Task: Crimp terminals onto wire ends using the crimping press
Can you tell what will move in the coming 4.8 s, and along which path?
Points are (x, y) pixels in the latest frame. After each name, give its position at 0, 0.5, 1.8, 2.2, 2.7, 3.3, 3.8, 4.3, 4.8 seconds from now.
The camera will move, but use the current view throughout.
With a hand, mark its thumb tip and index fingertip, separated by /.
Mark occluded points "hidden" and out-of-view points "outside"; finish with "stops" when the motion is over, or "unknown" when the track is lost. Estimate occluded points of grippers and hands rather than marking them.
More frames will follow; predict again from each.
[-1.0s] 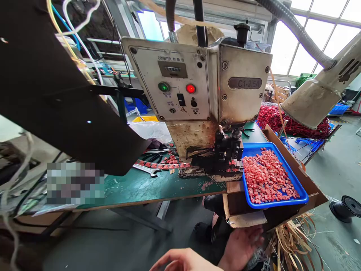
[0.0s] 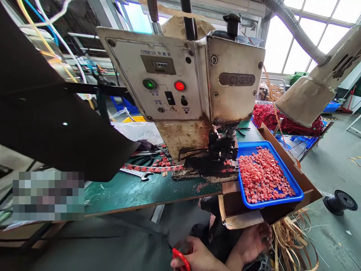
red-handled scissors: (177, 254) (177, 255) (177, 255) (177, 255) (176, 256) (177, 256) (176, 265) (249, 227) (305, 198)
left hand: (259, 222)/(266, 228) (258, 222)/(266, 228) (260, 222)/(266, 229) (260, 222)/(266, 229) (261, 222)/(266, 228) (261, 224)/(266, 228) (264, 226)/(270, 237) (222, 216)/(226, 218) (227, 195)/(233, 191)
right hand: (164, 267)/(174, 253) (163, 268)/(174, 254) outside/(174, 255) outside/(175, 253) (163, 270)/(174, 254) outside/(174, 254) outside/(169, 260) unknown

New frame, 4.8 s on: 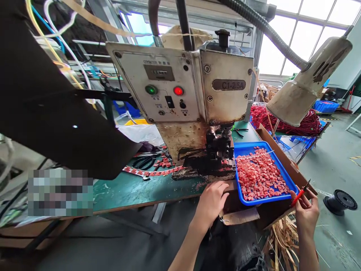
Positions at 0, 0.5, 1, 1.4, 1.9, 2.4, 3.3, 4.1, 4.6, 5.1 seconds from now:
red-handled scissors: (300, 195) (299, 194) (305, 235) outside (251, 259) (247, 266) (250, 228) (260, 224) (253, 228) (232, 242)
small red terminal: hidden hidden hidden hidden hidden hidden (236, 229) (244, 222) hidden hidden
left hand: (224, 193)/(230, 189) (226, 189)/(229, 187) (226, 188)/(229, 186) (184, 247)/(183, 248) (204, 264)/(213, 256) outside (232, 237)/(237, 233) (243, 224)/(244, 220) (193, 204)/(193, 206) (203, 259)/(212, 219)
right hand: (291, 192)/(302, 189) (290, 190)/(299, 186) (296, 230)/(300, 218) outside/(215, 255) (239, 257)/(240, 244) (234, 268)/(234, 252) (240, 233)/(246, 214) (247, 229)/(256, 213) (242, 230)/(247, 215) (219, 246)/(223, 241)

